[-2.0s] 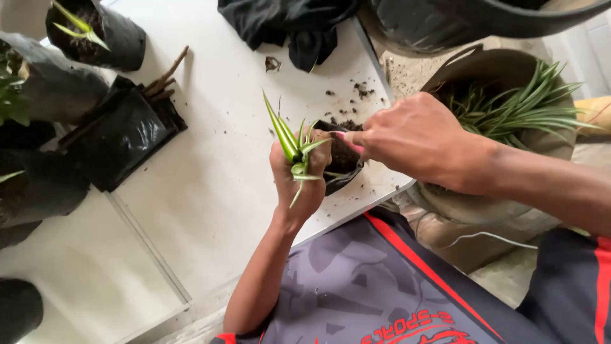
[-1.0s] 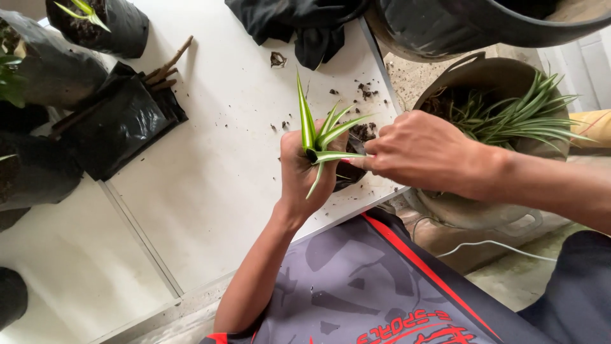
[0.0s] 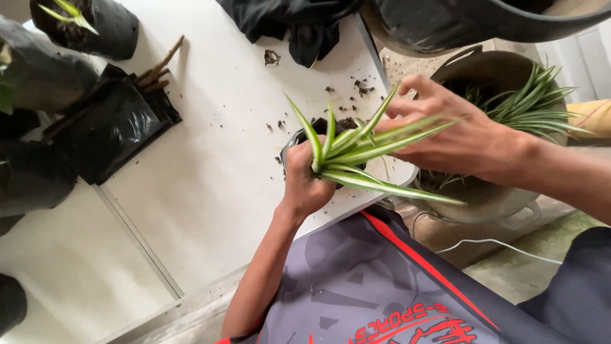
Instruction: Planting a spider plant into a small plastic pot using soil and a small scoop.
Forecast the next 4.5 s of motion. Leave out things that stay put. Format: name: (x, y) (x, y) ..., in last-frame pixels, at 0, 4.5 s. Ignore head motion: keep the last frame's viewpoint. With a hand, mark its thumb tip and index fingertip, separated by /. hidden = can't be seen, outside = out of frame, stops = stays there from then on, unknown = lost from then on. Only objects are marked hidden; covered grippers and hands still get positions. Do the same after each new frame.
spider plant with striped leaves: (336, 155) (291, 139)
left hand: (325, 167)/(326, 171) (312, 134)/(313, 147)
right hand: (393, 129)/(397, 147) outside

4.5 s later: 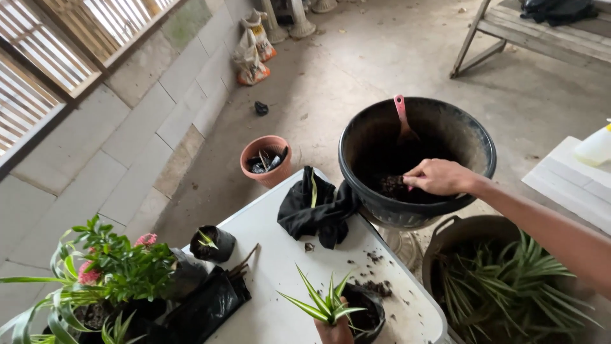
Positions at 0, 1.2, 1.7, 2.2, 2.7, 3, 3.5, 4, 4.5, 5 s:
spider plant with striped leaves: (327, 308) (331, 303) (327, 306) (325, 311) (324, 304) (323, 304) (335, 287) (327, 269) stops
small pink scoop: (401, 183) (410, 185) (406, 182) (408, 182) (410, 187) (411, 183) (426, 177) (396, 299) (373, 314) (382, 304)
left hand: (343, 302)/(345, 314) (348, 294)/(349, 312) (345, 298)/(344, 319) (342, 300)/(342, 317) (342, 295)/(341, 317) (341, 295)/(340, 317) (349, 281)/(352, 297) (342, 269)/(346, 286) stops
right hand: (405, 180)/(408, 192) (416, 180)/(420, 193) (409, 181)/(410, 188) (412, 178)/(416, 193) (417, 183)/(414, 183) (424, 191)/(415, 176) (440, 184)/(433, 165) (412, 298)/(393, 284) (374, 304)/(387, 306) (396, 295)/(385, 289)

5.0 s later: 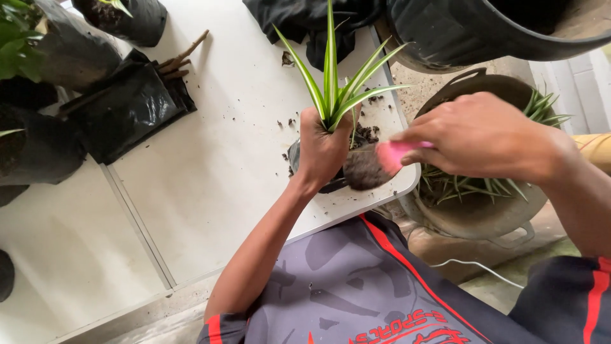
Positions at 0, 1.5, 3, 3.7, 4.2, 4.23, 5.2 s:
spider plant with striped leaves: (332, 100) (331, 104) (332, 150) (317, 148) (318, 147) (318, 147) (340, 102)
small pink scoop: (384, 160) (376, 150) (370, 157) (364, 153) (367, 154) stops
left hand: (352, 108)/(348, 133) (348, 113)/(346, 142) (319, 186)/(297, 148) (329, 185)/(328, 187) (320, 174)/(325, 171) (319, 173)/(324, 169) (355, 123)/(347, 137)
right hand: (409, 155)/(392, 142) (384, 163)/(398, 155) (379, 156)/(383, 149) (376, 158)/(388, 147) (380, 160)/(382, 139) (382, 160)/(384, 140) (378, 155)/(389, 151)

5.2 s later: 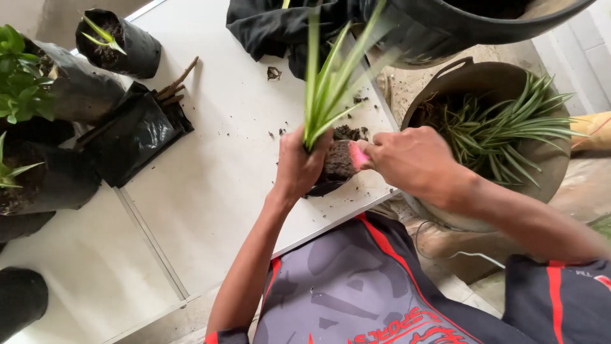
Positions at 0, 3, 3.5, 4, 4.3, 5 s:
spider plant with striped leaves: (318, 113) hidden hidden (290, 147) (299, 144) (289, 128)
small pink scoop: (353, 156) outside outside outside outside (415, 92)
right hand: (360, 159)/(373, 153) outside outside outside outside (448, 97)/(419, 63)

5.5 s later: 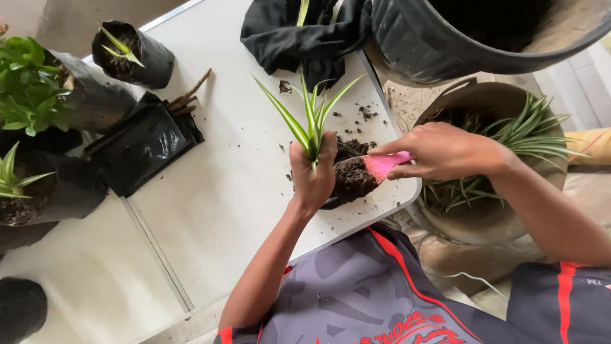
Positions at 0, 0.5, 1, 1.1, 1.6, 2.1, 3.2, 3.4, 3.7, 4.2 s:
spider plant with striped leaves: (312, 132) (323, 121) (323, 118) (324, 117) (320, 117) (325, 124) (323, 124) (321, 126) (321, 130) (309, 136)
small pink scoop: (371, 170) (352, 175) (354, 181) (357, 181) (360, 182) (364, 176) (349, 189) (350, 189) (361, 181) (418, 117)
left hand: (328, 137)/(325, 165) (339, 123)/(338, 156) (341, 119)/(340, 151) (342, 120)/(341, 151) (339, 119)/(336, 154) (342, 128)/(337, 161) (341, 133)/(338, 162) (339, 132)/(336, 162) (340, 135)/(335, 166) (328, 137)/(324, 166)
right hand: (387, 177)/(373, 155) (356, 177)/(357, 175) (365, 169)/(381, 175) (367, 170)/(388, 178) (372, 170)/(389, 181) (373, 184)/(374, 168) (364, 197)/(366, 183) (364, 194)/(360, 177) (374, 191)/(367, 168) (456, 131)/(435, 106)

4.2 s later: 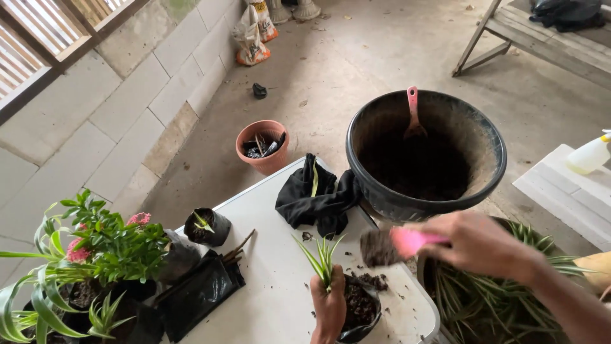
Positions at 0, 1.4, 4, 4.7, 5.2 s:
spider plant with striped leaves: (324, 267) (327, 280) (328, 275) (328, 269) (323, 277)
small pink scoop: (397, 244) (392, 167) (394, 160) (417, 195) (386, 279)
left hand: (338, 266)/(338, 291) (341, 279)/(335, 297) (341, 272)/(337, 290) (342, 267)/(342, 292) (339, 281)/(336, 302)
right hand: (427, 251)/(407, 235) (391, 171)/(403, 161) (404, 151)/(396, 152) (438, 200)/(421, 179) (401, 282)/(391, 264)

